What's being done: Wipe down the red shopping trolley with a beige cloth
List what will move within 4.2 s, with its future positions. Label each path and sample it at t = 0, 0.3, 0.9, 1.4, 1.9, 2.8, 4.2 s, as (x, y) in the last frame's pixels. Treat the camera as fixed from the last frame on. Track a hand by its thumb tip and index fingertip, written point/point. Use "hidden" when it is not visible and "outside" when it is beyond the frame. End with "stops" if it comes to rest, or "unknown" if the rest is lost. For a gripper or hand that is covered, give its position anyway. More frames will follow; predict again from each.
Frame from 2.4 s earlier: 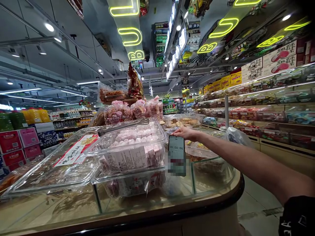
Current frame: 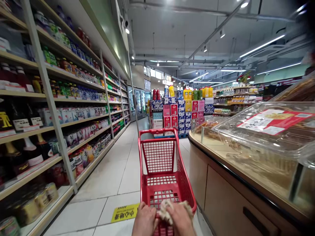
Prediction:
red shopping trolley: (163, 177) (156, 179) (159, 186) (157, 182) (159, 180) (158, 178) (160, 180)
beige cloth: (170, 211) (176, 196) (145, 211) (163, 194) (163, 212) (171, 202) (182, 198)
left hand: (153, 218)/(155, 221) (151, 223)/(152, 225) (143, 196)/(144, 199) (150, 195)/(152, 193) (158, 222)/(159, 220) (154, 219)/(155, 222) (151, 219)/(151, 222)
right hand: (174, 220)/(167, 210) (180, 188)/(177, 184) (183, 181)/(183, 175) (171, 191)/(170, 192) (166, 216)/(159, 205) (162, 232)/(155, 211) (188, 213)/(177, 201)

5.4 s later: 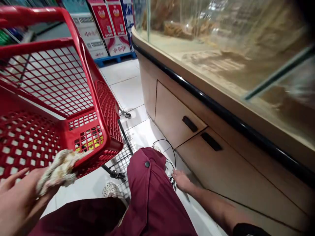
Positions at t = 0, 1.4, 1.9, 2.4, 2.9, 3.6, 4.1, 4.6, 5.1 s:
red shopping trolley: hidden hidden hidden (21, 125) (13, 131) (1, 125) outside (14, 124) (1, 131)
beige cloth: hidden hidden hidden (72, 155) (75, 155) (104, 123) (117, 113) (51, 122) (66, 124)

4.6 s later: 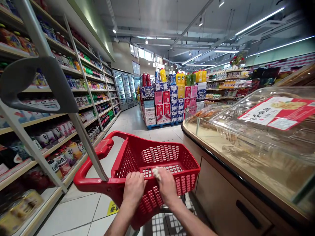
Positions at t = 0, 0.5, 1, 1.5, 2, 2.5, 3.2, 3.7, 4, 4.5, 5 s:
red shopping trolley: (148, 172) (146, 175) (146, 177) (146, 178) (142, 178) (144, 178) (143, 178) (148, 176) stops
beige cloth: (157, 174) (162, 177) (190, 167) (188, 175) (188, 174) (190, 177) (181, 178) (181, 183) (163, 186) (168, 179) (189, 177)
left hand: (142, 180)/(141, 181) (138, 182)/(140, 185) (139, 185)/(139, 188) (137, 184)/(137, 186) (136, 185)/(137, 188) (137, 188)/(139, 190) (139, 187)/(139, 190) (138, 185)/(139, 187) stops
right hand: (165, 176)/(161, 169) (172, 182)/(163, 173) (191, 170)/(185, 163) (188, 180)/(181, 173) (189, 178)/(183, 171) (196, 174)/(191, 174) (192, 175)/(185, 171) (185, 186)/(176, 179) (173, 188)/(163, 179) (178, 184)/(167, 175) (187, 181)/(178, 171)

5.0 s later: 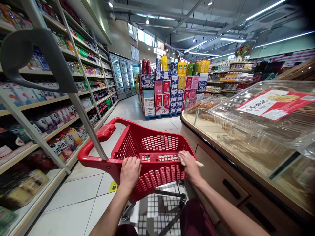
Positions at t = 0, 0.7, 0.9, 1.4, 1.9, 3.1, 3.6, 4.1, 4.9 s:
beige cloth: (184, 159) (165, 166) (126, 160) (137, 165) (151, 163) (132, 159) (141, 159) (160, 157) (175, 153)
left hand: (140, 162)/(140, 164) (158, 164)/(158, 163) (127, 160)/(130, 158) (134, 164)/(138, 159) (142, 166)/(147, 160) (128, 162)/(134, 154) (133, 160)/(132, 159) (138, 157)/(137, 157) (141, 158)/(139, 158)
right hand: (182, 162)/(174, 154) (175, 166)/(172, 154) (176, 170)/(170, 160) (175, 169)/(171, 158) (175, 170)/(169, 158) (175, 167)/(170, 155) (146, 162)/(140, 156) (168, 162)/(162, 157) (181, 159)/(175, 153)

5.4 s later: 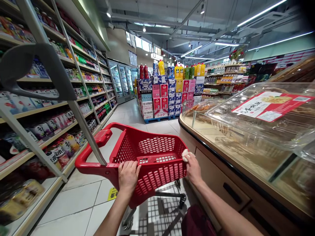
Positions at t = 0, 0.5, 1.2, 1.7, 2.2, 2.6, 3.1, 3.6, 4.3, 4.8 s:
beige cloth: (186, 155) (164, 160) (167, 159) (161, 158) (163, 160) (168, 159) (152, 161) (150, 162) (101, 167) (107, 187)
left hand: (139, 165)/(138, 165) (139, 167)/(140, 163) (140, 171)/(142, 162) (139, 171)/(142, 162) (140, 172)/(142, 162) (139, 172)/(141, 162) (136, 175)/(140, 162) (109, 179)/(115, 162) (92, 184)/(104, 165) (92, 185)/(102, 165)
right hand: (183, 162)/(178, 156) (171, 166)/(165, 160) (171, 164)/(165, 158) (169, 164)/(162, 159) (161, 167)/(158, 159) (174, 163)/(167, 157) (161, 169)/(153, 161) (152, 169)/(144, 161) (101, 172)/(85, 169) (115, 195)/(105, 193)

